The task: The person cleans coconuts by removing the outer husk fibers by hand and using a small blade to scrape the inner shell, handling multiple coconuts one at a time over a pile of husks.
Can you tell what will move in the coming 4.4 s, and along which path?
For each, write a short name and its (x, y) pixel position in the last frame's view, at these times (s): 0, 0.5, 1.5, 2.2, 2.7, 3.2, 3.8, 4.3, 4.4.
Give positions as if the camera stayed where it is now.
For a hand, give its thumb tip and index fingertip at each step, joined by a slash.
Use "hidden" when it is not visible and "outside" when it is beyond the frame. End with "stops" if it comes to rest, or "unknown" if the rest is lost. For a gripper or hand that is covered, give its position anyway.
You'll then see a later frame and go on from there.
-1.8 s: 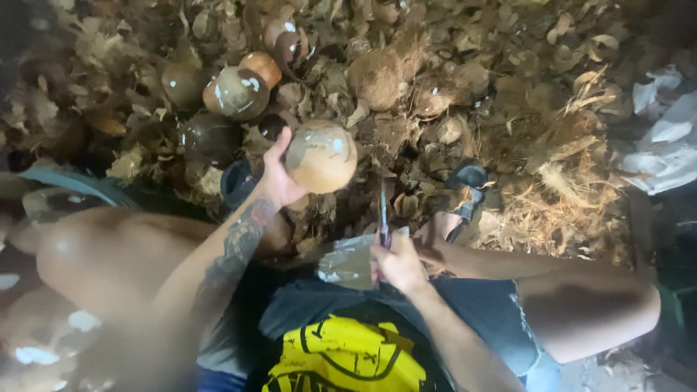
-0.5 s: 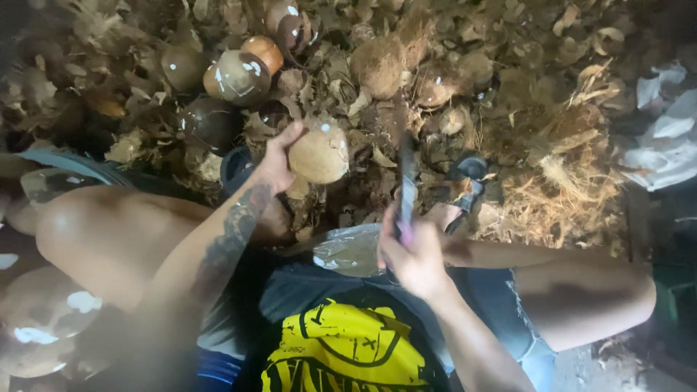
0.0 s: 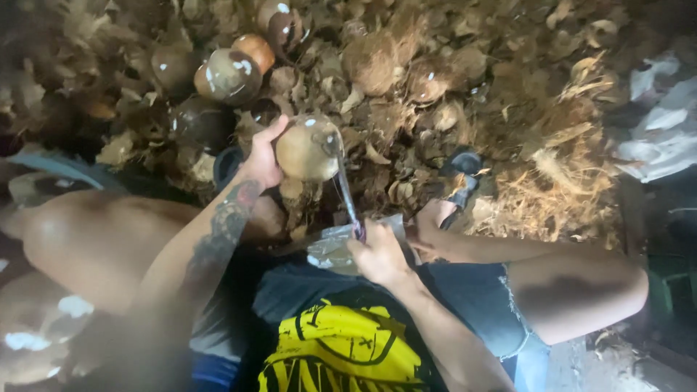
smooth coconut with white spots: (308, 149) (305, 149) (304, 144) (307, 140) (309, 143) (313, 137) (312, 157) (333, 159) (329, 149)
curved knife: (347, 196) (515, 180) (415, 238) (342, 202) (342, 195) (378, 188) (399, 145) (412, 149) (410, 151)
left hand: (295, 120)/(308, 119) (281, 120)/(308, 123) (288, 115)/(307, 120) (297, 112)/(314, 120) (285, 110)/(314, 119) (286, 110)/(310, 111) (298, 124)/(320, 122) (318, 140)/(336, 114) (310, 122)/(330, 112)
right hand: (353, 243)/(358, 254) (395, 245)/(406, 245) (365, 238)/(368, 240) (363, 262)/(360, 232) (379, 233)/(381, 214) (368, 219)/(369, 210) (368, 158)/(373, 166) (387, 158)/(390, 161) (383, 165)/(388, 164)

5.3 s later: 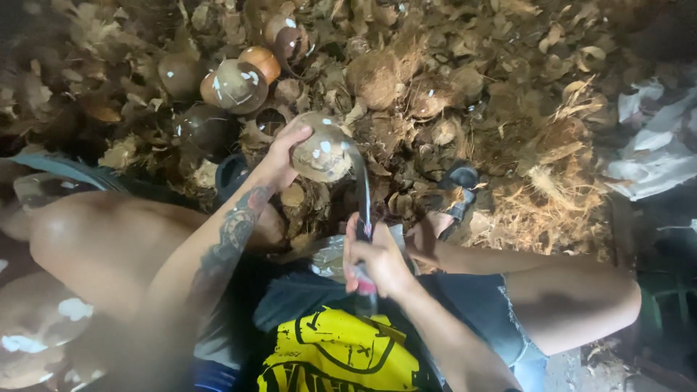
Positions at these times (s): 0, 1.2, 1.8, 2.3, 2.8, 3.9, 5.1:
smooth coconut with white spots: (319, 148) (308, 152) (309, 153) (313, 151) (312, 146) (314, 154) (322, 186)
curved knife: (364, 207) (363, 207) (364, 205) (354, 201) (389, 177) (354, 200) (373, 191)
left hand: (312, 131)/(310, 115) (309, 126)/(313, 120) (303, 125)/(305, 120) (314, 129)/(310, 128) (279, 124)/(300, 116) (317, 146)/(301, 119) (320, 153)/(324, 150)
right hand: (347, 261)/(349, 256) (358, 237)/(358, 242) (358, 238)/(359, 239) (363, 232)/(363, 254) (367, 219)/(370, 208) (347, 224)/(345, 251) (363, 228)/(363, 234)

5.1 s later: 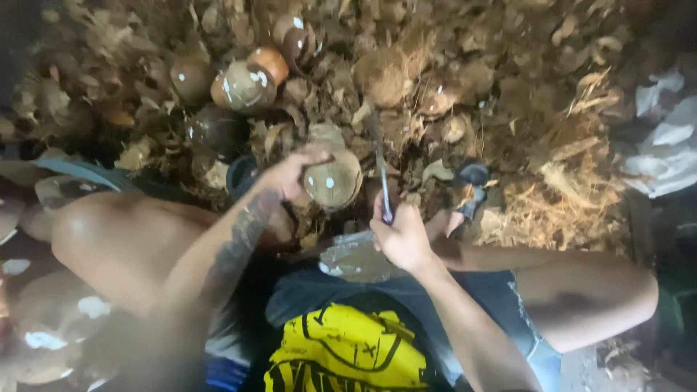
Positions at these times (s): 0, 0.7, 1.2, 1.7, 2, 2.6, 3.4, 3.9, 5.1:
smooth coconut with white spots: (332, 179) (320, 144) (312, 134) (326, 141) (325, 147) (327, 152) (334, 143) (337, 149) (333, 149)
curved knife: (383, 183) (353, 195) (431, 182) (374, 173) (357, 180) (375, 175) (368, 154) (344, 177) (344, 167)
left hand: (330, 145)/(334, 142) (315, 119)/(318, 113) (303, 107)/(308, 109) (300, 103)/(331, 110) (317, 117)/(331, 124) (315, 115)/(331, 119) (324, 115)/(333, 122) (316, 114)/(336, 126) (311, 120)/(334, 129)
right hand: (374, 221)/(374, 226) (357, 235)/(360, 244) (363, 236)/(372, 236) (371, 215)/(375, 210) (363, 213)/(367, 212) (371, 200)/(371, 207) (356, 192)/(367, 187) (336, 213)/(362, 192) (336, 199)/(358, 182)

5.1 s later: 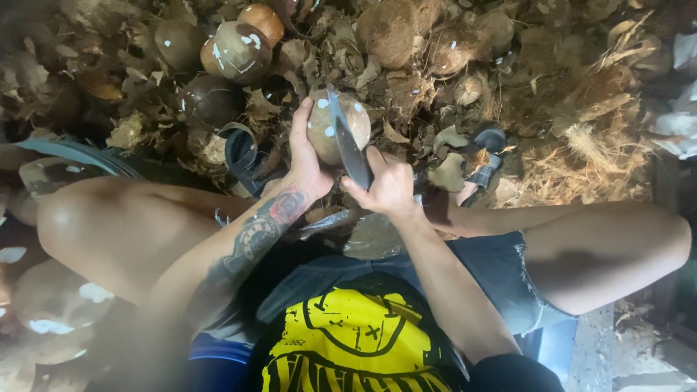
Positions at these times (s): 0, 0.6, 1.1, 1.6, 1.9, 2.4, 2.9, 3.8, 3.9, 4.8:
smooth coconut with white spots: (338, 127) (342, 134) (337, 134) (337, 135) (346, 136) (353, 142) (346, 136) (356, 150) (353, 146) (332, 118)
curved knife: (350, 147) (381, 140) (393, 129) (384, 150) (361, 163) (428, 132) (377, 175) (369, 162) (368, 156) (368, 135)
left hand: (312, 96)/(338, 105) (324, 105)/(340, 108) (314, 99)/(338, 99) (317, 109)/(337, 107) (322, 120)/(334, 112) (334, 127)/(347, 99) (358, 175)/(348, 98) (369, 186)/(350, 112) (371, 179)/(347, 108) (354, 148)/(324, 83)
right hand: (342, 183)/(366, 163) (370, 186)/(392, 176) (386, 133)/(392, 160) (381, 196)/(396, 177) (359, 191)/(378, 172) (426, 147)/(401, 168) (375, 219)/(388, 144) (364, 203)/(378, 142) (362, 193)/(375, 134) (343, 151)/(366, 119)

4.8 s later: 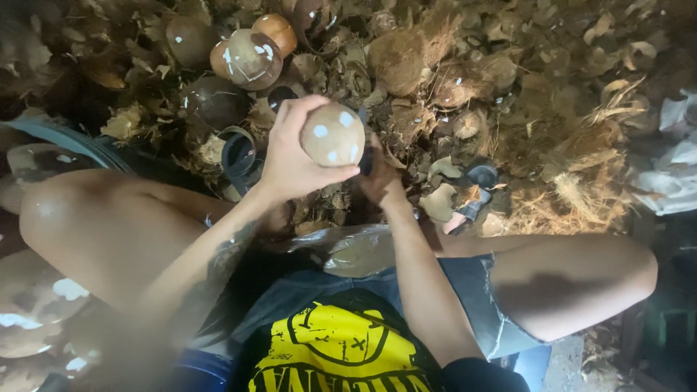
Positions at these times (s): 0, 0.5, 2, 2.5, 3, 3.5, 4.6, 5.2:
smooth coconut with white spots: (332, 136) (318, 130) (334, 158) (321, 159) (315, 165) (311, 170) outside outside
curved knife: (365, 152) (352, 169) hidden hidden hidden hidden (355, 175) (355, 175)
left hand: (351, 168)/(328, 102) (288, 94)/(309, 91) (317, 106)/(326, 103) (314, 115)/(335, 105) (314, 124)/(336, 114) (313, 128)/(336, 113) outside outside
right hand: (339, 166)/(364, 136) (348, 182)/(358, 154) (375, 123)/(333, 130) (383, 128)/(346, 124) (330, 169)/(340, 113) (314, 204)/(343, 116) outside (239, 0)/outside

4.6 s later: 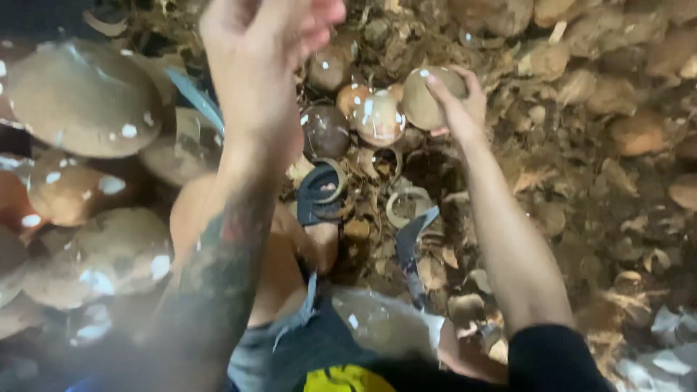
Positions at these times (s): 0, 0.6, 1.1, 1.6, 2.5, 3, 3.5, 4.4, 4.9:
smooth coconut with white spots: (433, 98) (391, 58) (405, 66) stops
coconut with fibrous husk: (488, 238) (488, 238) (488, 238) (488, 238) (488, 238) (490, 251) (549, 334) (492, 277) (529, 301)
left hand: outside outside (342, 20)/(350, 22) (385, 111)/(387, 109) (407, 157)/(414, 151) (416, 170)/(426, 160) (482, 329)/(530, 257) (460, 272)/(447, 194) (474, 313)/(503, 231)
right hand: (429, 80)/(445, 70) (387, 64)/(399, 34) (502, 155)/(510, 144) (508, 263)/(503, 255) (469, 249)/(482, 221) (475, 251)/(477, 257) (533, 281)/(507, 313) (501, 223)/(513, 222) (570, 212)/(548, 228)

